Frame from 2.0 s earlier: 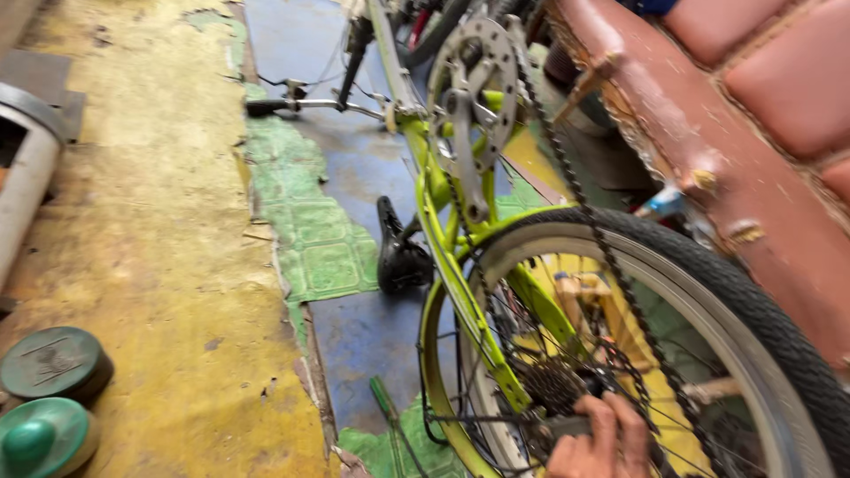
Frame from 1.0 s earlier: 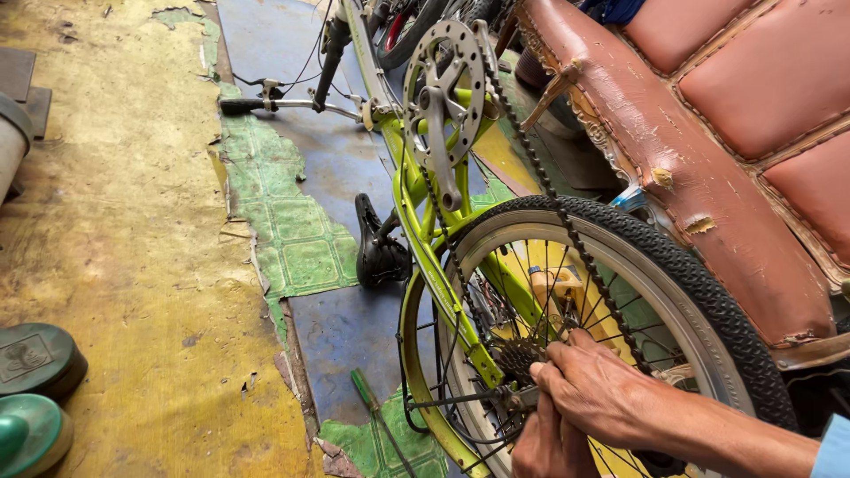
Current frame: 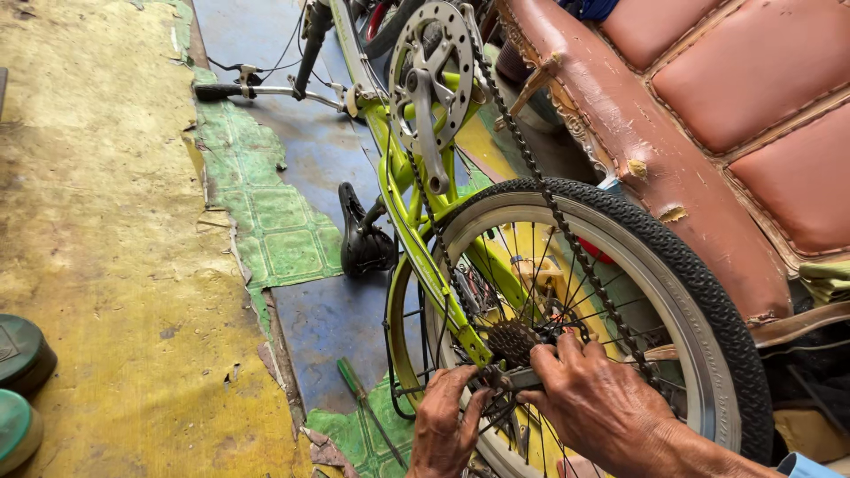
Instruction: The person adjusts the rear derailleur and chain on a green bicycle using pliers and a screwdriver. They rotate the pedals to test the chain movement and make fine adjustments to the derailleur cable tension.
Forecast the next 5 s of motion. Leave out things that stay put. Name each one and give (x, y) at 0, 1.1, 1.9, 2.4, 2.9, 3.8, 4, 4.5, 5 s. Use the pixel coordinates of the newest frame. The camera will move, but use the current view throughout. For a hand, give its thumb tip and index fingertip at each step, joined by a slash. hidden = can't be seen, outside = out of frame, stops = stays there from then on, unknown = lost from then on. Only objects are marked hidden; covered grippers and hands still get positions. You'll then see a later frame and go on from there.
rear derailleur: (523, 380) (528, 387) (527, 384) (535, 396) (524, 387) (524, 400) stops
left hand: (484, 391)/(475, 368) (485, 387)/(476, 363) (493, 388)/(480, 362) (499, 397)/(486, 371) (483, 387)/(476, 352) stops
right hand: (527, 396)/(556, 366) (539, 408)/(565, 380) (537, 408)/(565, 376) (539, 413)/(570, 385) (532, 412)/(566, 394) (529, 421)/(553, 396) stops

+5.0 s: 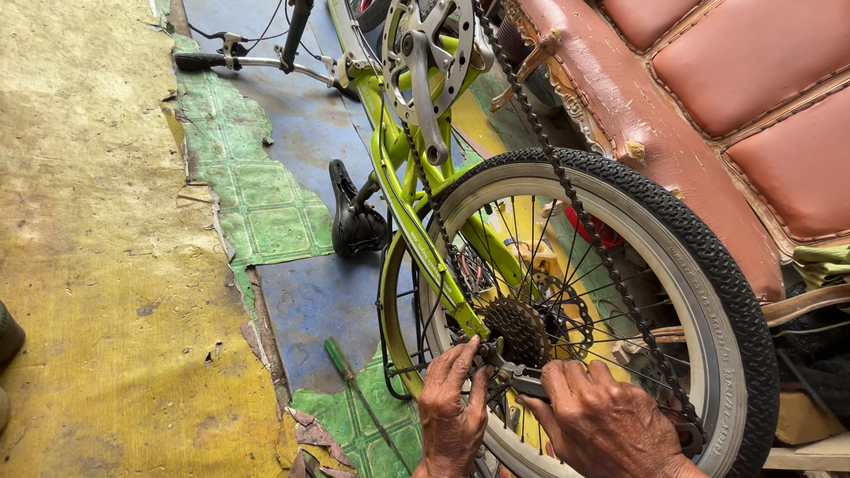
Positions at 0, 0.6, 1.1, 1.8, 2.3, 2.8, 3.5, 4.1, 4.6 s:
left hand: (487, 372)/(474, 337) (489, 372)/(476, 345) (492, 372)/(480, 350) (487, 373)/(476, 350) (489, 366)/(482, 350) (490, 367)/(482, 350) (473, 378)/(466, 349) (468, 390)/(465, 361) (432, 401)/(431, 387)

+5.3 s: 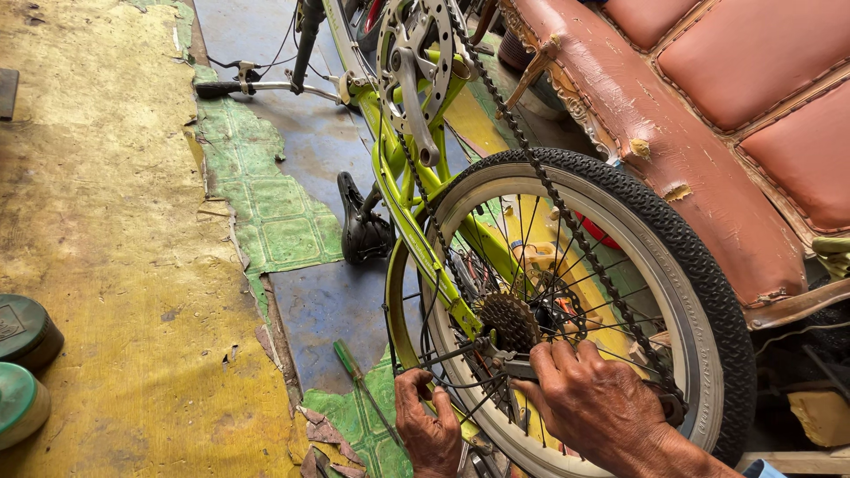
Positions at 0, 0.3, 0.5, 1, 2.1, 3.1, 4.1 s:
left hand: (436, 392)/(431, 382) (436, 389)/(429, 381) (437, 389)/(431, 380) (450, 396)/(453, 394) (409, 395)/(413, 393) (410, 405)/(409, 398) (454, 332)/(446, 320)

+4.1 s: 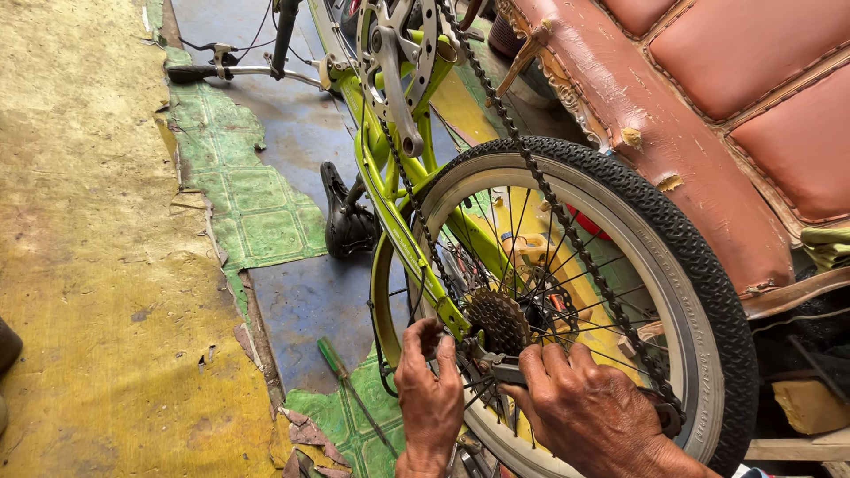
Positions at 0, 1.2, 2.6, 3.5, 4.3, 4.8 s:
left hand: (444, 337)/(436, 324) (458, 387)/(457, 387) (470, 380)/(467, 369) (466, 389)/(467, 383) (443, 396)/(440, 406) (464, 368)/(449, 351)

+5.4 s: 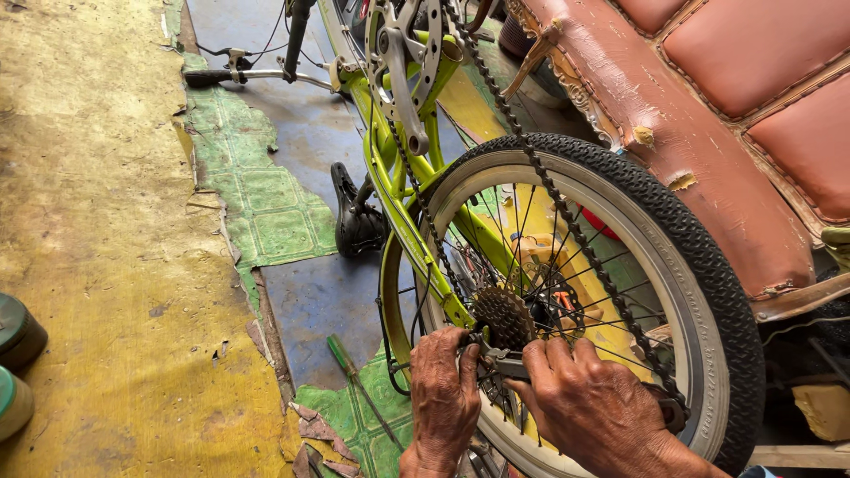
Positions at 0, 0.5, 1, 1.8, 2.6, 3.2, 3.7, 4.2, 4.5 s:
rear derailleur: (511, 368) (508, 366) (507, 368) (506, 367) (503, 366) (491, 369) (497, 366) (507, 367) (481, 362)
left hand: (475, 347)/(464, 333) (471, 348)/(463, 335) (447, 329)/(442, 321) (456, 344)/(459, 336) (354, 383)/(357, 377) (388, 433)/(382, 427) (447, 448)/(439, 426) (539, 374)/(536, 361) (563, 388)/(561, 377)
right hand: (516, 392)/(544, 365) (514, 393)/(543, 365) (510, 393)/(540, 362) (515, 389)/(542, 362) (511, 387)/(542, 361) (527, 393)/(537, 357) (528, 393)/(543, 360) (534, 376)/(544, 352) (535, 382)/(547, 361)

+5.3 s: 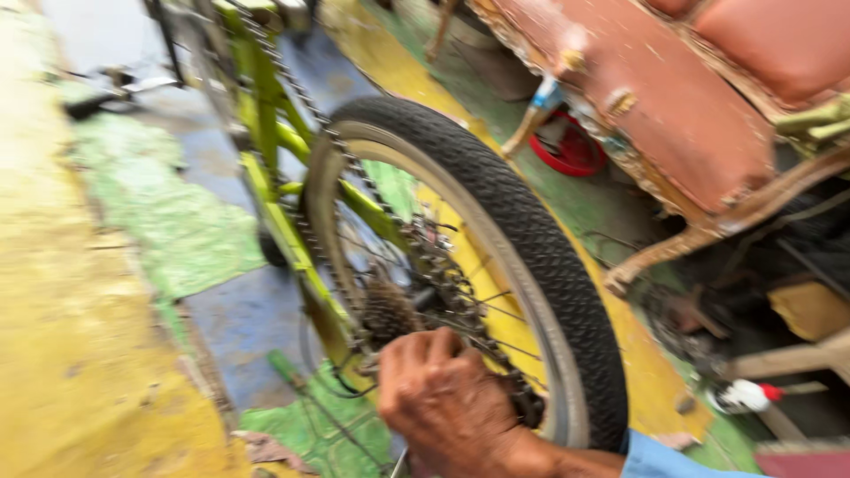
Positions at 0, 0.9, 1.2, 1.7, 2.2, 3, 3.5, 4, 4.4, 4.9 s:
rear derailleur: (373, 364) (387, 382) (387, 383) (389, 379) (389, 377) (388, 375) stops
long dark metal wrench: hidden (241, 365) (280, 328) (302, 313) (322, 314) (293, 298) (271, 282) (303, 299) (298, 282) (287, 295)
left hand: (426, 378)/(428, 366) (183, 350)/(195, 340) (204, 289)/(221, 291) (246, 271)/(259, 272) (274, 283)/(280, 288) (262, 266)/(270, 264) (238, 244)/(249, 224) (262, 258)/(264, 253) (267, 236)/(273, 219) (243, 254)/(249, 239)
right hand: (423, 391)/(426, 350) (397, 404)/(430, 367) (402, 404)/(429, 360) (401, 407)/(428, 355) (397, 404)/(429, 354) (395, 400)/(430, 354) (403, 392)/(429, 358) stops

